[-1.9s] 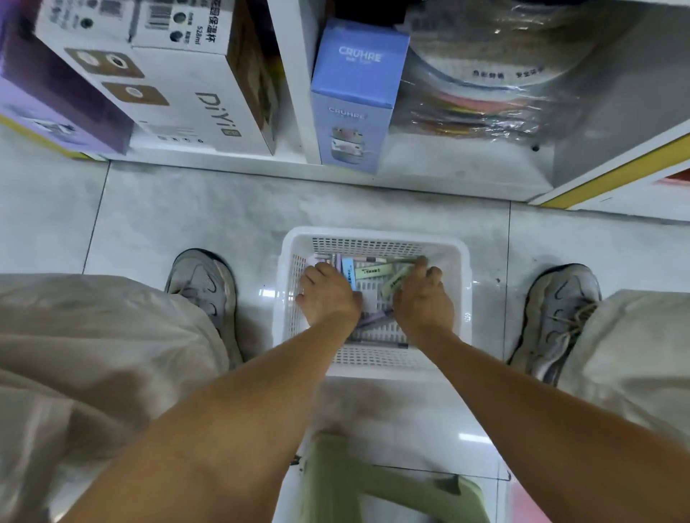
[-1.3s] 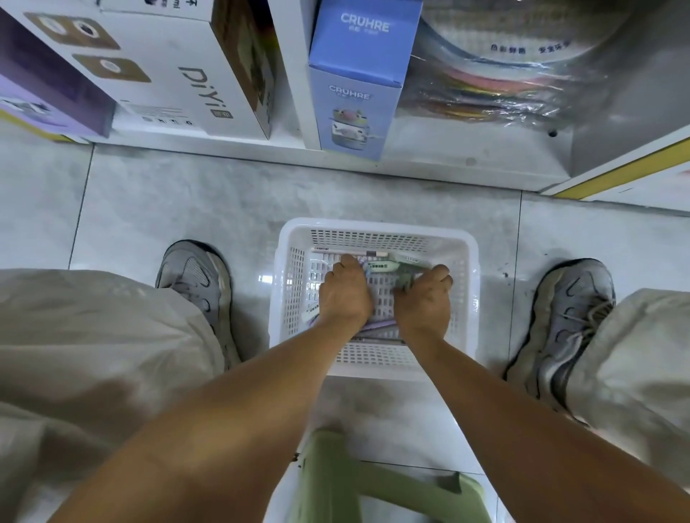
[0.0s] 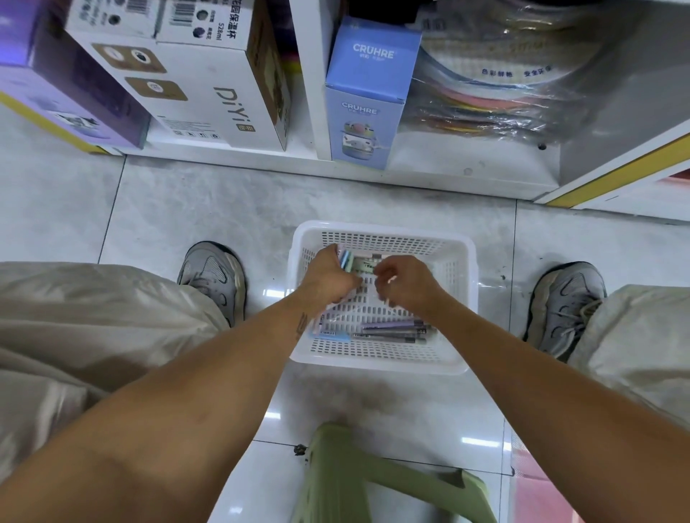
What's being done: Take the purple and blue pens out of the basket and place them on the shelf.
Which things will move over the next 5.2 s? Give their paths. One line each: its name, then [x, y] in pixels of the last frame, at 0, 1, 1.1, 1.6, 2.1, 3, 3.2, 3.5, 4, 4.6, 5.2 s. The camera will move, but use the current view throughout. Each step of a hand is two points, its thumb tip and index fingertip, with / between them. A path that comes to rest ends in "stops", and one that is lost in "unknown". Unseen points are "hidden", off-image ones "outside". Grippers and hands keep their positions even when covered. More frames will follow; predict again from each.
bunch of pastel pens: [339, 278] [338, 291] [349, 293] [404, 218] hidden outside hidden hidden hidden hidden hidden
gray pen: [386, 338] [393, 302] [386, 295] [444, 209] hidden hidden hidden hidden hidden hidden hidden
left hand: [358, 283]/[352, 260] [369, 283]/[361, 273] [381, 285]/[375, 274] [448, 195]/[452, 178] unknown
right hand: [381, 295]/[374, 280] [389, 303]/[390, 306] [382, 294]/[381, 298] [428, 214]/[425, 206] unknown

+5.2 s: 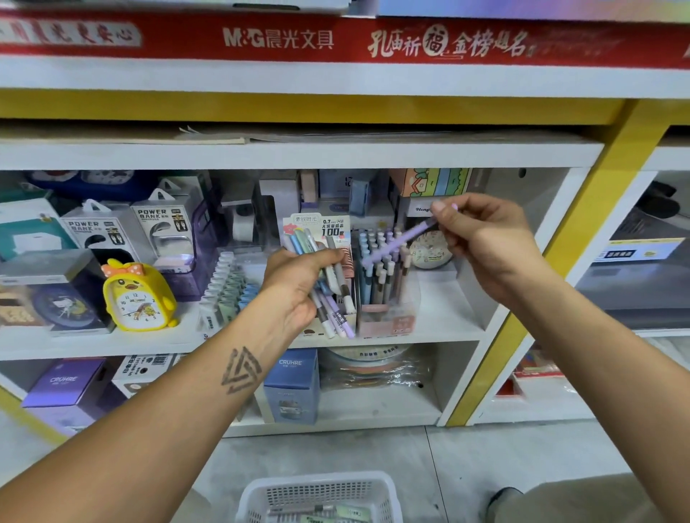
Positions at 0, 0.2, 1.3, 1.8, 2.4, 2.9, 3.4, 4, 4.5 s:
bunch of pastel pens: [326, 285] [334, 292] [333, 286] [326, 293] [341, 307] [339, 307] [325, 298] [206, 300] [151, 319]
purple pen: [403, 239] [419, 263] [391, 279] hidden hidden hidden hidden hidden hidden
gray pen: hidden hidden [351, 280] [388, 231] [398, 279] [390, 281] hidden hidden hidden
white lead refill case: hidden hidden hidden [335, 282] [350, 291] [354, 288] [359, 287] [279, 262] [246, 255]
left hand: [346, 258]/[331, 254] [358, 267]/[347, 261] [352, 260]/[342, 254] [345, 260]/[340, 262] [364, 271]/[363, 273] [365, 270]/[365, 272] [346, 256]/[346, 263] [222, 257]/[221, 261] [168, 269]/[168, 275]
right hand: [436, 207]/[436, 215] [424, 222]/[422, 233] [380, 261]/[369, 240] [399, 221]/[399, 206] [399, 267]/[401, 263] [391, 269]/[386, 256] [369, 266]/[370, 260] [299, 252]/[297, 257] [264, 245]/[257, 237]

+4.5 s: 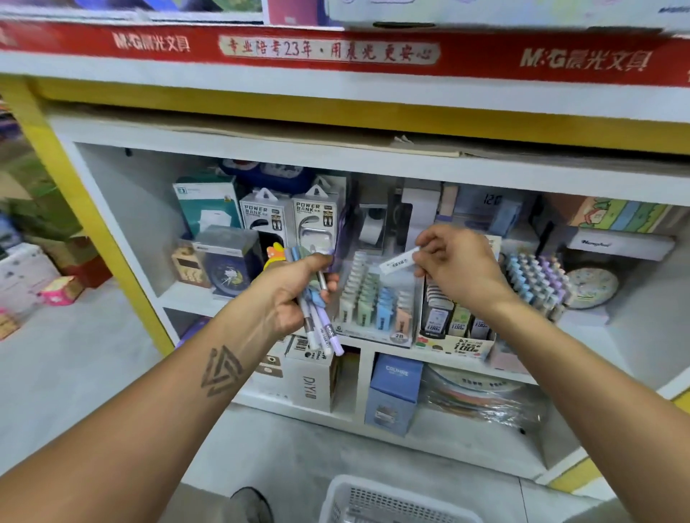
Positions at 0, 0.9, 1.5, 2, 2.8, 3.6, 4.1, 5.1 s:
bunch of pastel pens: [314, 305] [329, 309] [382, 317] [385, 313] [358, 310] [370, 316] [392, 307] [340, 297]
white lead refill case: [400, 261] [398, 276] hidden hidden hidden hidden hidden hidden
white lead refill case: hidden hidden [405, 279] [419, 273] [409, 273] hidden hidden hidden
green lead refill case: hidden hidden [387, 282] [393, 265] [361, 273] [382, 273] [450, 259] [408, 256]
left hand: [334, 263]/[334, 268] [354, 267]/[352, 273] [419, 257]/[428, 267] [427, 272]/[414, 275] [374, 253]/[375, 265] [392, 245]/[401, 270] [429, 273]/[423, 268] [347, 259]/[352, 259]
right hand: [420, 255]/[415, 246] [404, 280]/[401, 277] [415, 257]/[408, 252] [439, 255]/[429, 249] [418, 263]/[411, 263] [387, 242]/[386, 253] [468, 265]/[457, 252] [413, 247]/[407, 237]

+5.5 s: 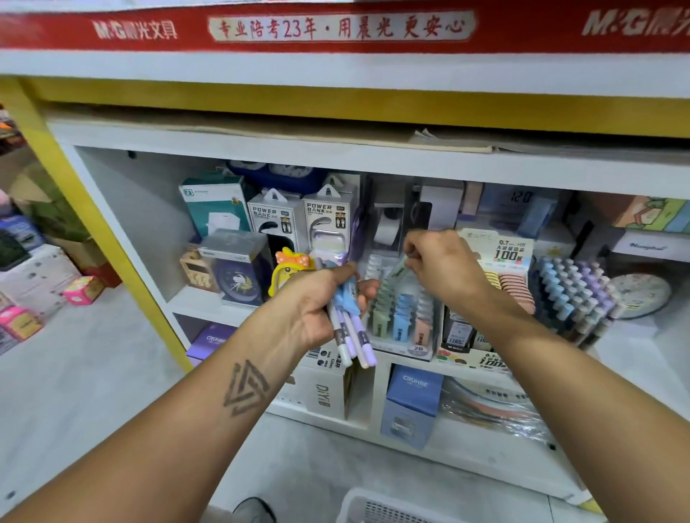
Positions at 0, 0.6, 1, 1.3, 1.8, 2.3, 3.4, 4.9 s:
bunch of pastel pens: [347, 318] [351, 316] [374, 319] [389, 320] [371, 316] [360, 316] stops
green lead refill case: [397, 269] [390, 284] hidden hidden hidden hidden hidden hidden
blue lead refill case: [347, 295] [355, 288] [379, 287] [414, 265] [412, 269] [407, 281] [406, 293] hidden
blue lead refill case: hidden hidden hidden [381, 294] [367, 291] [352, 288] [362, 285] [430, 270]
left hand: [356, 268]/[360, 270] [359, 264]/[370, 267] [389, 255]/[398, 267] [402, 263]/[415, 273] [383, 270]/[381, 273] [361, 268]/[367, 276] [366, 274]/[379, 278] [366, 288]/[373, 281]
right hand: [413, 258]/[411, 257] [405, 274]/[386, 267] [385, 278]/[380, 266] [427, 254]/[420, 238] [432, 250]/[428, 243] [417, 270]/[412, 270] [410, 279]/[396, 276] [427, 251]/[422, 240]

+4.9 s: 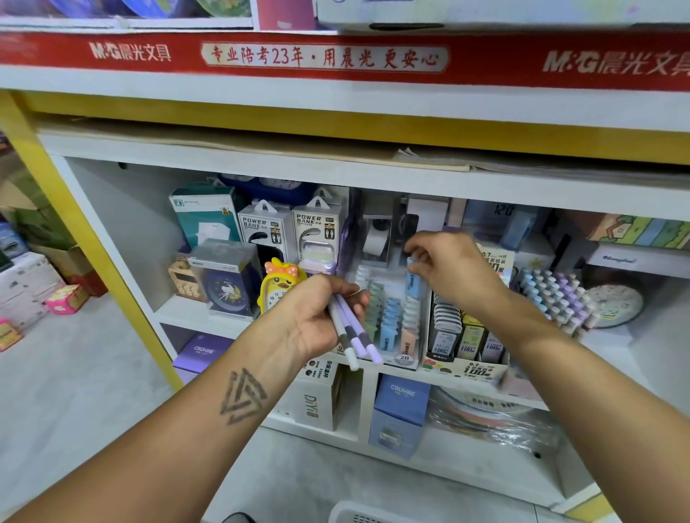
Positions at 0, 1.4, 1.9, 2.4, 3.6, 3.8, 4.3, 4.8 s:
bunch of pastel pens: [349, 324] [345, 325] [365, 312] [419, 305] [518, 380] [515, 370] [516, 359] [511, 321]
blue lead refill case: [414, 280] [411, 298] hidden hidden hidden hidden hidden hidden
pale pink pen: hidden [357, 330] [376, 310] [447, 285] [620, 332] [608, 339] [596, 352] hidden
purple pen: hidden hidden hidden hidden hidden hidden [527, 358] [526, 310]
purple pen: hidden hidden hidden hidden hidden hidden [514, 353] [512, 314]
gray pen: hidden hidden hidden hidden [508, 384] [506, 382] [507, 374] [513, 342]
left hand: [352, 299]/[359, 291] [349, 287]/[356, 281] [365, 269]/[378, 266] [434, 265]/[443, 255] [530, 343]/[545, 333] [535, 341]/[548, 331] [533, 327]/[543, 316] [527, 287]/[533, 276]
right hand: [411, 263]/[407, 252] [427, 271]/[402, 260] [398, 276]/[393, 278] [478, 322]/[469, 306] [649, 299]/[652, 295] [626, 316]/[625, 312] [603, 335]/[604, 335] [572, 369]/[564, 346]

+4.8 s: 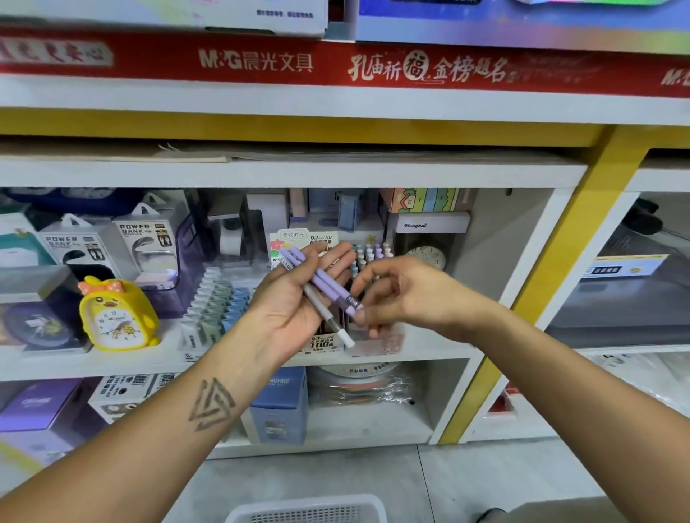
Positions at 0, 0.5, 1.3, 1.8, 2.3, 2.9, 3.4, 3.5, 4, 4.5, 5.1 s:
bunch of pastel pens: [320, 291] [318, 320] hidden hidden hidden hidden hidden hidden hidden hidden hidden
purple pen: [327, 279] [408, 292] [391, 300] hidden hidden hidden hidden hidden hidden hidden hidden
purple pen: [320, 285] [321, 312] [336, 285] [337, 272] [412, 284] [394, 293] [391, 305] [390, 304] [388, 306] hidden hidden
gray pen: [323, 310] [312, 331] [312, 316] [317, 311] [318, 320] [347, 311] [337, 299] [336, 297] [340, 266] [388, 276] [364, 305]
left hand: [325, 259]/[335, 249] [331, 286]/[341, 284] [331, 276]/[338, 278] [333, 267]/[340, 267] [321, 264]/[329, 278] [330, 262]/[341, 265] [308, 257]/[318, 260] [305, 256]/[315, 259] [305, 265]/[313, 259] [342, 313]/[351, 301] [342, 329]/[353, 317]
right hand: [359, 321]/[358, 303] [419, 237]/[421, 230] [388, 285]/[392, 283] [380, 287]/[382, 279] [423, 243]/[426, 234] [397, 272]/[399, 268] [390, 290]/[395, 286] [392, 289]/[397, 286] [387, 265]/[383, 270] [415, 244]/[415, 230] [366, 291]/[366, 287]

